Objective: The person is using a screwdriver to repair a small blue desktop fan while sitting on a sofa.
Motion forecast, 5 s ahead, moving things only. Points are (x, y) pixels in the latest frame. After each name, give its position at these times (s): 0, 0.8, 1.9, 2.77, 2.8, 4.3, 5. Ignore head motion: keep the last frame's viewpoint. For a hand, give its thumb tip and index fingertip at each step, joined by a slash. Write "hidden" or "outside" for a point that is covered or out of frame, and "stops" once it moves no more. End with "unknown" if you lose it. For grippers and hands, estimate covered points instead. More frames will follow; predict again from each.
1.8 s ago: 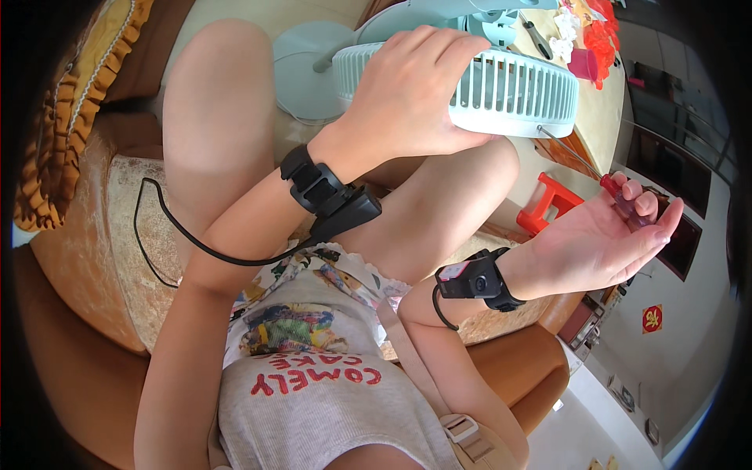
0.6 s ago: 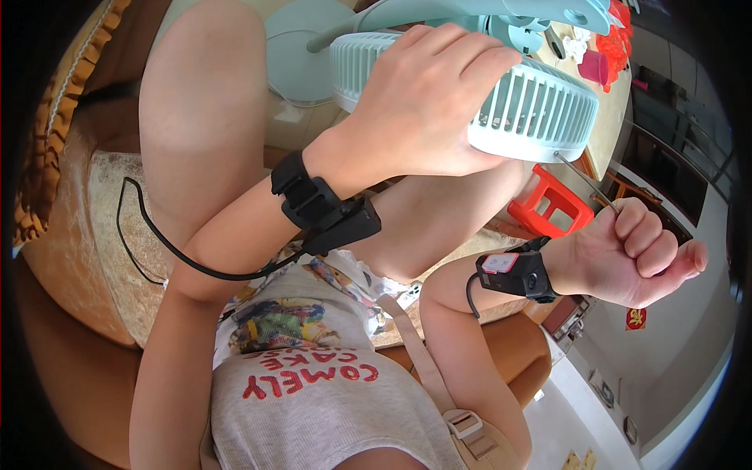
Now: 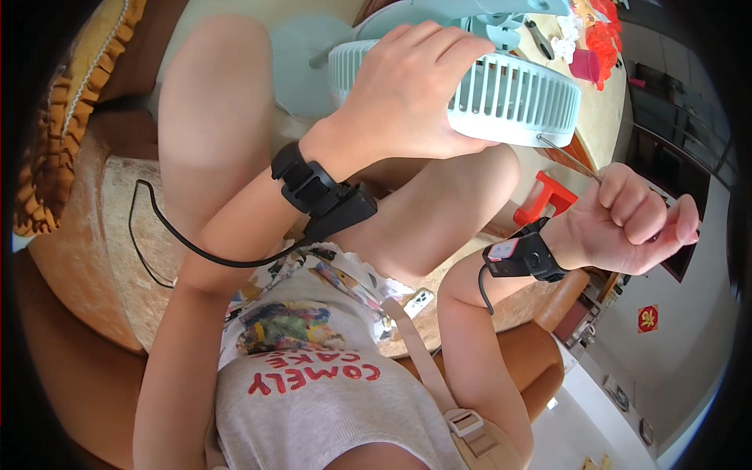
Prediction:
light blue desktop fan: (472, 87) (495, 76) (499, 71) (484, 74) (482, 74) (482, 73) (475, 80)
small red-handled screwdriver: (590, 173) (629, 170) (548, 36) (548, 36) (548, 36) (548, 36) hidden
long gray-handled screwdriver: (535, 33) (535, 33) (547, 16) (617, 309) (616, 306) (662, 249) (664, 241)
left hand: (479, 124)/(490, 55) (464, 115)/(472, 38) (451, 124)/(463, 36) (487, 122)/(494, 48) stops
right hand: (689, 243)/(683, 231) (653, 187)/(660, 175) (532, 52)/(545, 46) (661, 372)/(672, 352) (659, 381)/(671, 360) (713, 346)/(714, 311) unknown

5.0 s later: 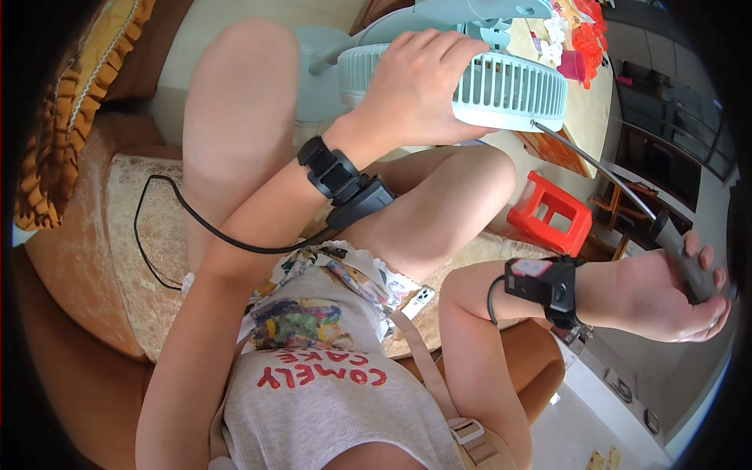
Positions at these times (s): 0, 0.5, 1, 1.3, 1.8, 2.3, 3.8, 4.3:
light blue desktop fan: (472, 82) (470, 88) (467, 82) (476, 93) (473, 91) (476, 74) (502, 96) (502, 95)
long gray-handled screwdriver: (649, 214) (647, 221) (647, 216) (644, 233) (648, 223) (655, 225) (496, 174) (497, 178)
left hand: (484, 117)/(487, 53) (477, 122)/(485, 59) (479, 117)/(485, 55) (475, 123)/(489, 65) (474, 125)/(489, 65) (496, 111)/(494, 43) (497, 82)/(471, 12) (488, 83)/(471, 12)
right hand: (716, 309)/(718, 292) (716, 335)/(706, 311) (711, 348)/(718, 317) (712, 347)/(705, 337) unknown

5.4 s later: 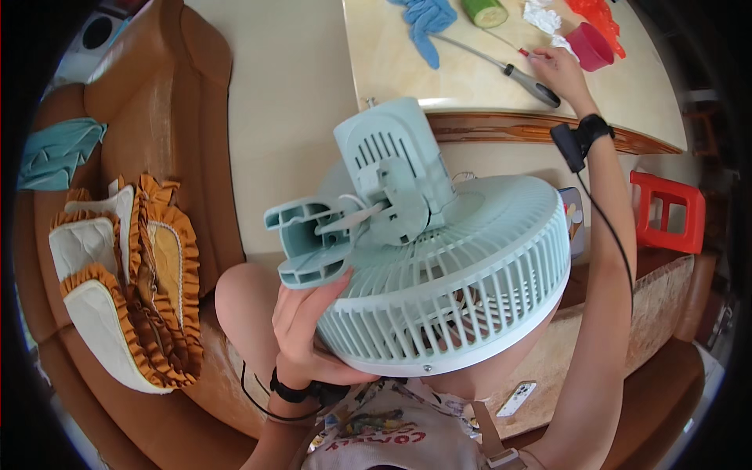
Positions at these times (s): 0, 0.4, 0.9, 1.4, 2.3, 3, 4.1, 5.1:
light blue desktop fan: (432, 261) (412, 272) (406, 291) (401, 295) (397, 308) (411, 306) (398, 316) (424, 310)
small red-handled screwdriver: (524, 52) (574, 41) (648, 409) (553, 401) (531, 405) (536, 393) (553, 408) (543, 421)
left hand: (386, 354)/(342, 278) (399, 346)/(349, 258) (421, 321)/(378, 267) (427, 317)/(381, 270) (433, 325)/(366, 294) (432, 309)/(377, 280) (427, 330)/(370, 302) (434, 311)/(383, 270)
right hand: (534, 59)/(538, 54) (587, 56)/(586, 47) unknown

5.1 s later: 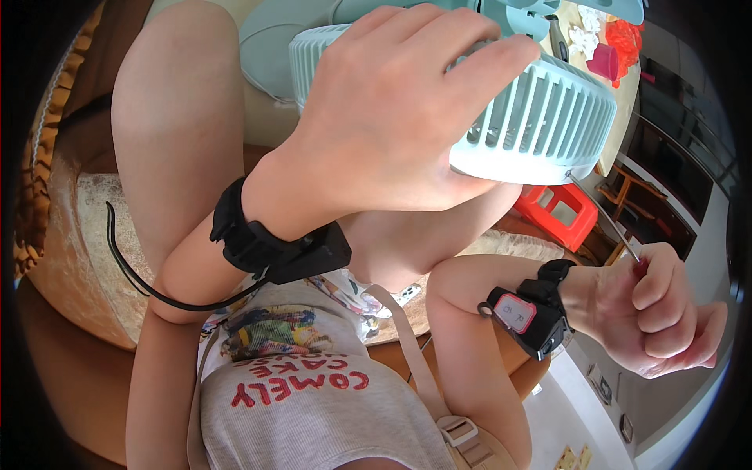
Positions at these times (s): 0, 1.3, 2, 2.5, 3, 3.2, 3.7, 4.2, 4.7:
light blue desktop fan: (505, 112) (503, 139) (522, 148) (523, 156) (543, 109) (502, 98) (489, 95) (486, 95) (487, 86)
small red-handled screwdriver: (635, 258) (621, 292) (625, 301) (614, 263) (674, 220) (647, 230) (650, 217) (650, 267) (656, 301)
left hand: (492, 125)/(507, 40) (505, 172)/(540, 77) (479, 168)/(531, 94) (490, 174)/(534, 100) (496, 137)/(532, 36) (488, 123)/(486, 7) (486, 104)/outside (470, 107)/outside (468, 107)/outside
right hand: (706, 352)/(676, 355) (668, 372)/(662, 366) (674, 420)/(651, 385) (666, 433)/(660, 397) (709, 287)/(728, 262) (724, 267)/(727, 242) unknown

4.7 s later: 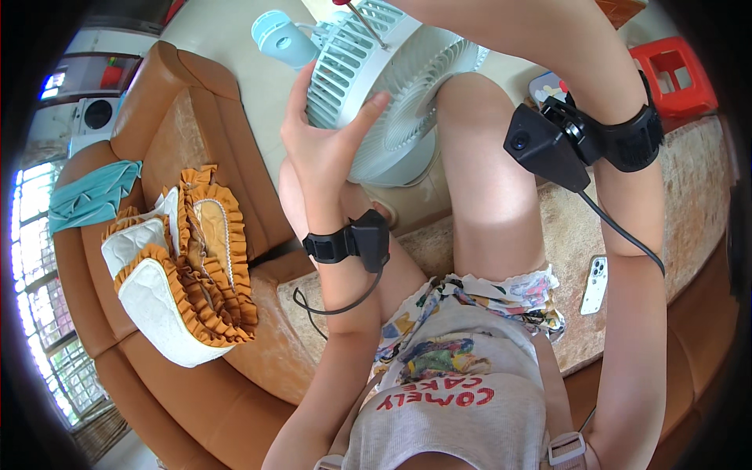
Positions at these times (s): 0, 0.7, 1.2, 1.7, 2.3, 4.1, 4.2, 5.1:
light blue desktop fan: (388, 76) (370, 78) (365, 72) (366, 82) (382, 85) (360, 105) (363, 109) (381, 110)
small red-handled screwdriver: (355, 12) (371, 27) (386, 12) (420, 14) (470, 21) outside (449, 13) (501, 36)
left hand: (383, 99)/(326, 69) (393, 101)/(330, 69) (403, 114)/(321, 78) (410, 115)/(326, 84) (418, 112)/(355, 74) (383, 117)/(326, 83) (383, 124)/(329, 86) (399, 124)/(346, 85)
right hand: outside outside outside (458, 7)/outside (512, 14)/(463, 0) outside outside (490, 11)/(537, 48)

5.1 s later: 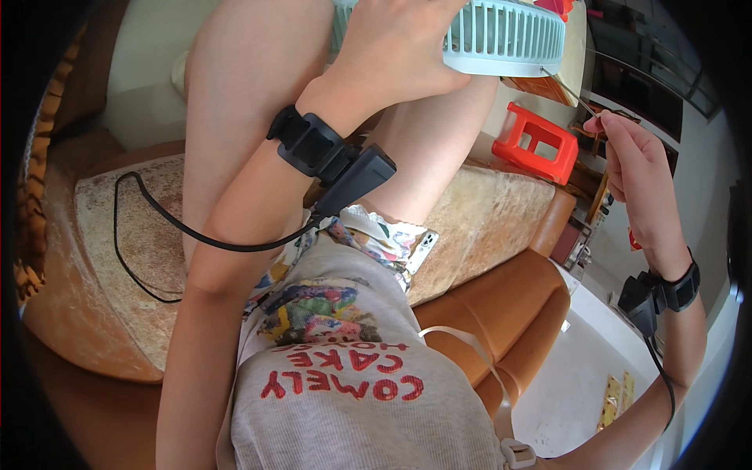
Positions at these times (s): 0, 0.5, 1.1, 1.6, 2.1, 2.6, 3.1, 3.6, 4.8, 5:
light blue desktop fan: (470, 35) (476, 9) (461, 12) (460, 14) (461, 1) (456, 9) outside (447, 1) (458, 4) (476, 14)
small red-handled screwdriver: (590, 113) (597, 101) (604, 155) (602, 123) (613, 67) (614, 67) (623, 40) (630, 82) (618, 109) (617, 110)
left hand: (465, 56)/outside (470, 35)/outside (419, 18)/outside (413, 12)/outside (445, 9)/outside (450, 22)/outside outside (466, 20)/outside (480, 43)/outside (479, 42)/outside
right hand: (610, 115)/(592, 131) (614, 111)/(593, 113) (608, 170)/(602, 158) (607, 135)/(600, 119) (622, 87)/(622, 65) (637, 92)/(624, 65) (653, 70)/(637, 45) (652, 101)/(640, 80) (636, 107)/(618, 123) (638, 103)/(619, 116)

